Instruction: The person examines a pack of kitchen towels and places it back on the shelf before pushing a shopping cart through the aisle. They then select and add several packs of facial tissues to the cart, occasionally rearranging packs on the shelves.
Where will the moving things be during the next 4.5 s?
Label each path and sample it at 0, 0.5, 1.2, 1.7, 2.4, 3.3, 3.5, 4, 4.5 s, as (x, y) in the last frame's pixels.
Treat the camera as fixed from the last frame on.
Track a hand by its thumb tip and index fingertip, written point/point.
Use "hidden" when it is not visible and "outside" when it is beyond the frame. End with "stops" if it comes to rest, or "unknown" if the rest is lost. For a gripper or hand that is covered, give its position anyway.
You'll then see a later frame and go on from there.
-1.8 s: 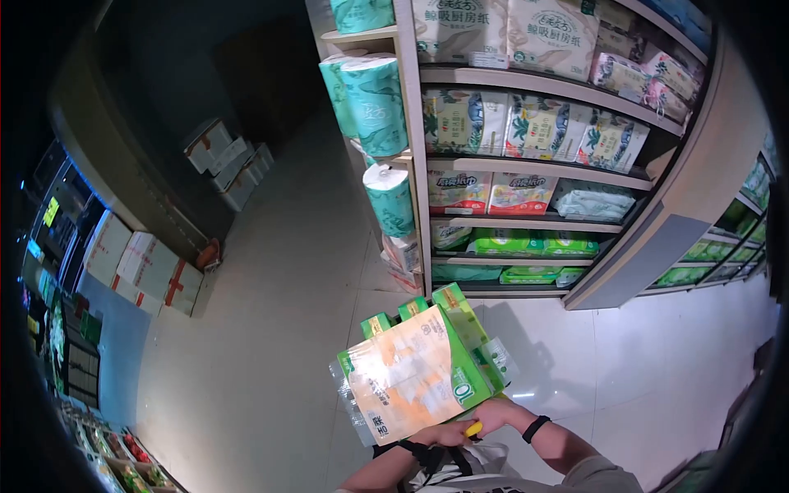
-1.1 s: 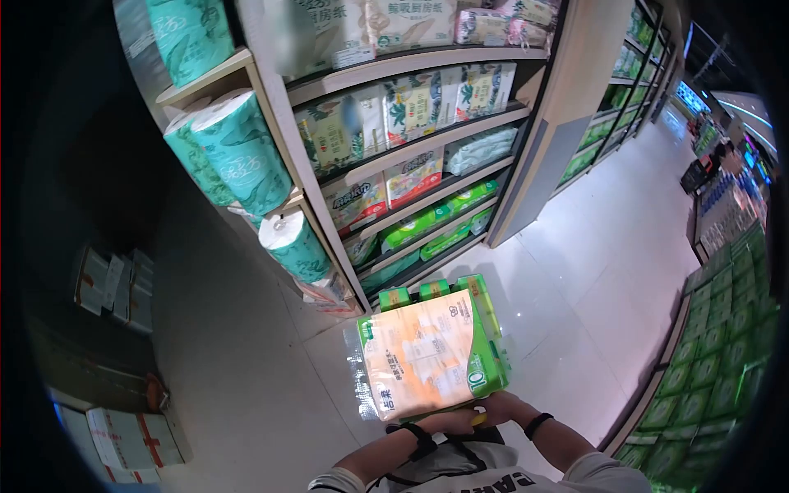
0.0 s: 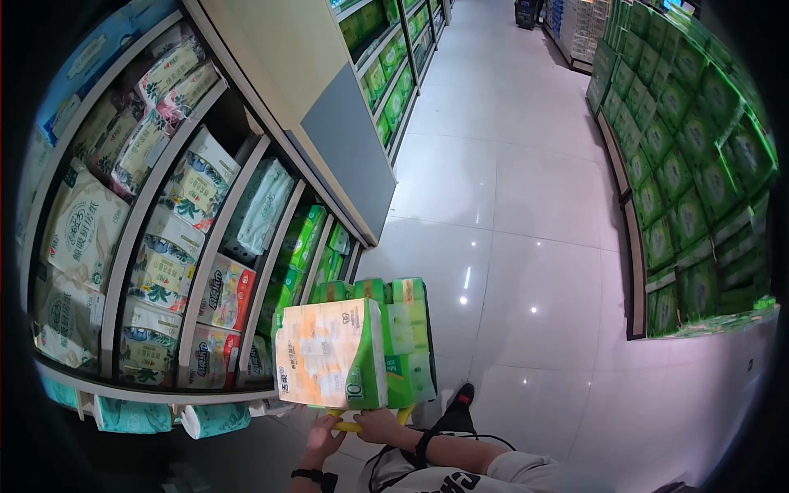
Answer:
shopping cart with yellow handle: (367, 370) (358, 339) (372, 259) (397, 188) (423, 111) (440, 58) (442, 50) (449, 35) (456, 23)
cream and orange facial tissue pack: (330, 354) (341, 312) (361, 232) (388, 167) (416, 100) (434, 51) (437, 43) (444, 30) (449, 18)
left hand: (349, 433)/(341, 420) (343, 394)/(334, 385) (356, 311)/(349, 300) (382, 234)/(376, 223) (419, 138)/(412, 131) (437, 73)/(432, 69) (441, 62)/(437, 58) (448, 44)/(448, 37) (453, 32)/(451, 23)
right hand: (360, 431)/(357, 419) (363, 397)/(371, 392) (367, 310)/(386, 309) (394, 222)/(409, 227) (432, 130)/(443, 132) (447, 64)/(454, 64) (451, 56)/(457, 57) (457, 41)/(461, 38) (460, 28)/(465, 25)

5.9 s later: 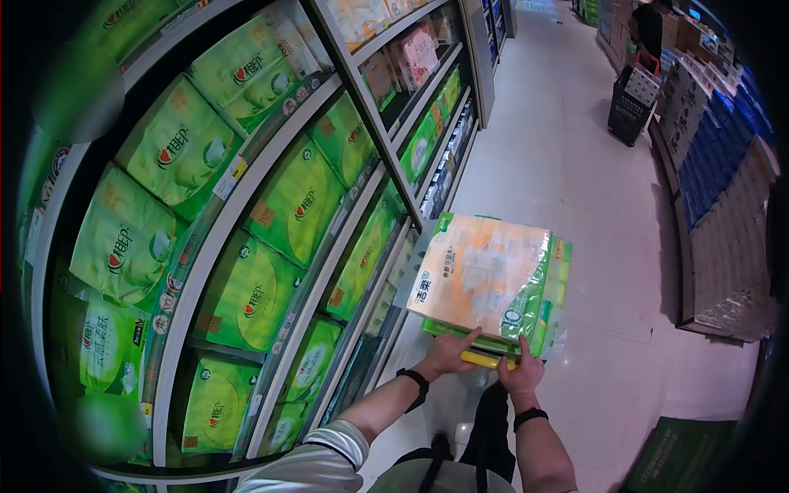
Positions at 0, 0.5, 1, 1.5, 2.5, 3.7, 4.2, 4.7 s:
shopping cart with yellow handle: (493, 311) (517, 212) (528, 150) (530, 110) (528, 65) (524, 41) (515, 41) (515, 41)
cream and orange facial tissue pack: (483, 276) (508, 182) (516, 129) (519, 93) (521, 54) (517, 37) (517, 42) (515, 32)
left hand: (476, 366)/(480, 328) (508, 261)/(509, 223) (528, 187)/(523, 156) (532, 132)/(528, 111) (532, 79)/(527, 65) (529, 50)/(525, 43) (520, 47)/(521, 54) (518, 41)/(519, 51)
right hand: (504, 360)/(522, 336) (533, 256)/(544, 232) (545, 183)/(553, 167) (547, 131)/(552, 119) (543, 76)/(546, 69) (538, 45)/(539, 43) (522, 42)/(522, 45) (524, 33)/(523, 38)

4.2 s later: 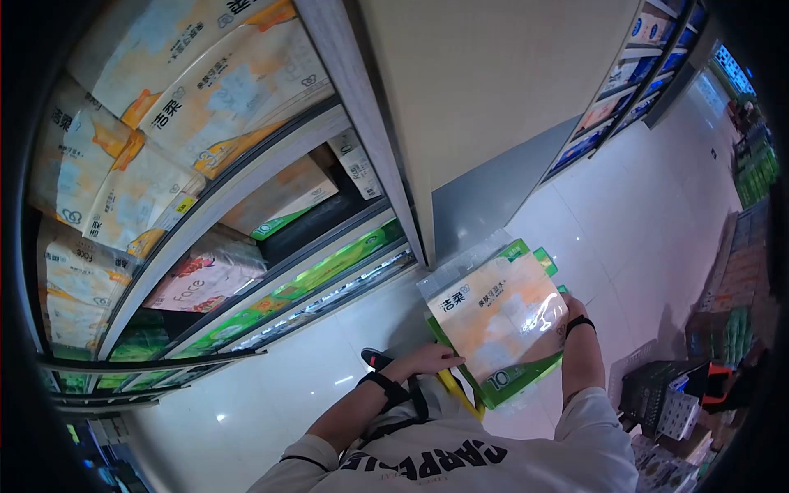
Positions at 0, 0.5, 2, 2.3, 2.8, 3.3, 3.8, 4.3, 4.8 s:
shopping cart with yellow handle: (493, 348) (493, 348) (493, 348) (493, 348) (493, 348) (493, 348) (493, 348) (465, 344) (494, 343)
cream and orange facial tissue pack: (503, 323) (494, 334) (307, 333) (287, 253) (262, 232) stops
left hand: (461, 362)/(454, 363) (465, 359)/(463, 353) (282, 332)/(280, 311) (256, 280)/(252, 269) (238, 256)/(231, 246) (330, 398)/(326, 390) (347, 401)/(345, 395) (258, 281)/(259, 267) (372, 331)/(375, 325)
right hand: (558, 290)/(549, 297) (560, 311)/(546, 313) (394, 341)/(411, 279) (341, 234)/(341, 210) (291, 191)/(299, 179) (326, 152)/(314, 160) (336, 186)/(328, 189) (449, 376)/(465, 374) (482, 391)/(479, 400)

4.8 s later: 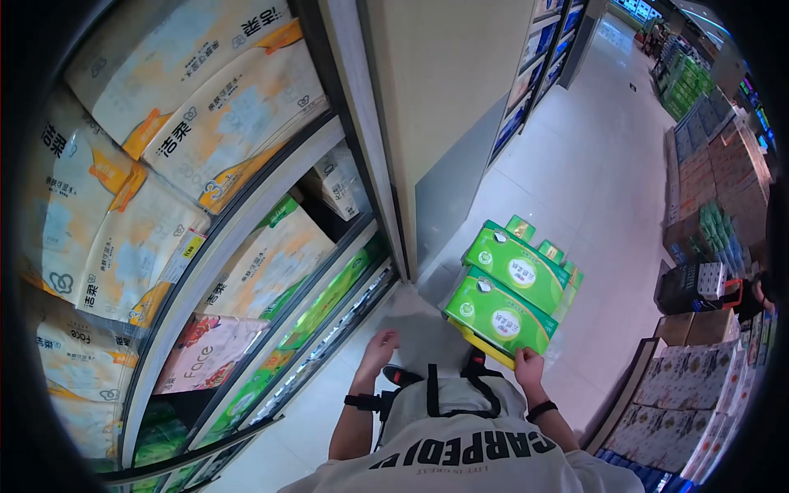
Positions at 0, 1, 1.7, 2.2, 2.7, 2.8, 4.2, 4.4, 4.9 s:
shopping cart with yellow handle: (509, 303) (552, 303) (514, 388) (528, 403) (543, 407) (543, 406) (472, 443) (455, 454) outside
left hand: (397, 336)/(397, 332) (498, 339)/(497, 335) (513, 403)/(511, 393) (545, 419)/(541, 419) (577, 420)/(570, 418) (580, 411)/(572, 410) (547, 397)/(537, 389) (524, 410)/(512, 403) (470, 456)/(459, 454)
right hand: (518, 349)/(519, 359) (509, 362)/(511, 359) (535, 399)/(538, 389) (566, 409)/(565, 396) (582, 395)/(581, 386) (586, 393)/(585, 383) (512, 357)/(508, 355) (486, 366)/(483, 364) (433, 429)/(432, 427)

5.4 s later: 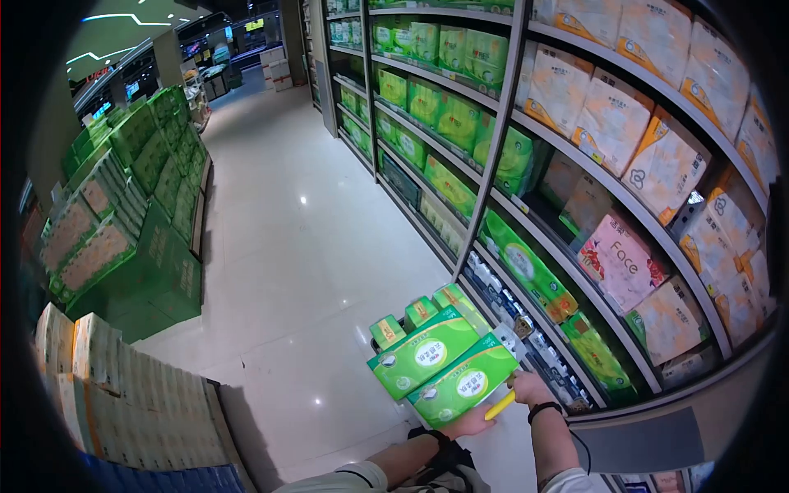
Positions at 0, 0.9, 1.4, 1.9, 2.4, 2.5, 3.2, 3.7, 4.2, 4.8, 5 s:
shopping cart with yellow handle: (449, 367) (436, 333) (416, 306) (392, 270) (381, 245) (379, 241) (370, 210) (357, 186) (335, 164) (306, 146) (297, 136)
left hand: (496, 422)/(493, 415) (461, 389)/(465, 380) (434, 357)/(434, 345) (419, 313)/(415, 312) (400, 283)/(398, 284) (397, 279)/(395, 280) (385, 247)/(377, 247) (376, 207)/(371, 211) (357, 171)/(353, 174) (321, 146)/(320, 149) (311, 137)/(309, 139)
right hand: (516, 392)/(512, 389) (484, 354)/(480, 352) (459, 330)/(455, 326) (433, 298)/(430, 296) (417, 273)/(414, 273) (415, 270)/(412, 270) (399, 233)/(396, 234) (388, 201)/(386, 204) (369, 172)/(368, 173) (335, 148)/(334, 150) (322, 139)/(322, 140)

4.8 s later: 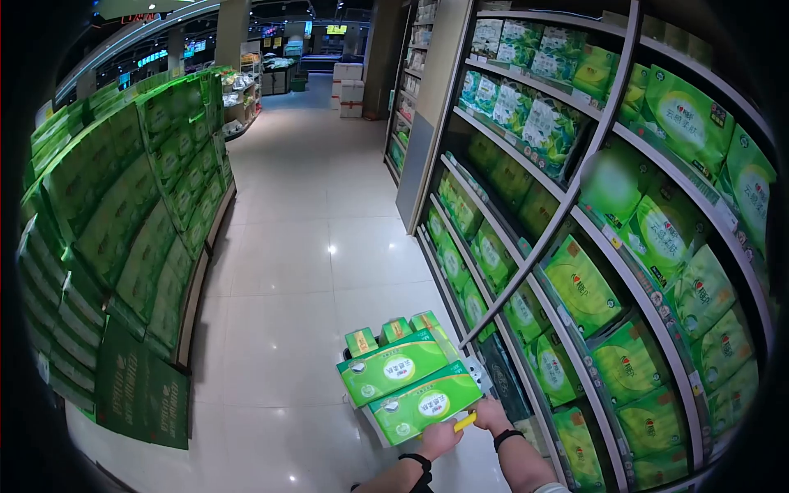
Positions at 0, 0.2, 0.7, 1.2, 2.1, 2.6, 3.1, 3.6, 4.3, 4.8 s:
shopping cart with yellow handle: (417, 386) (401, 347) (374, 257) (362, 206) (357, 149) (356, 135) (355, 124) (357, 115) stops
left hand: (462, 431)/(455, 427) (439, 391)/(431, 387) (388, 297)/(380, 293) (371, 230)/(365, 230) (363, 163)/(355, 165) (360, 144)/(353, 145) (359, 131)/(353, 131) (358, 122)/(353, 122) (360, 114)/(355, 114) (349, 109)/(346, 109)
right hand: (476, 418)/(472, 414) (453, 382)/(450, 379) (403, 294)/(400, 291) (384, 234)/(384, 236) (367, 166)/(367, 169) (362, 150)/(362, 155) (362, 136)/(363, 138) (361, 123)/(361, 126) (362, 116)/(363, 120) (371, 116)/(373, 119)

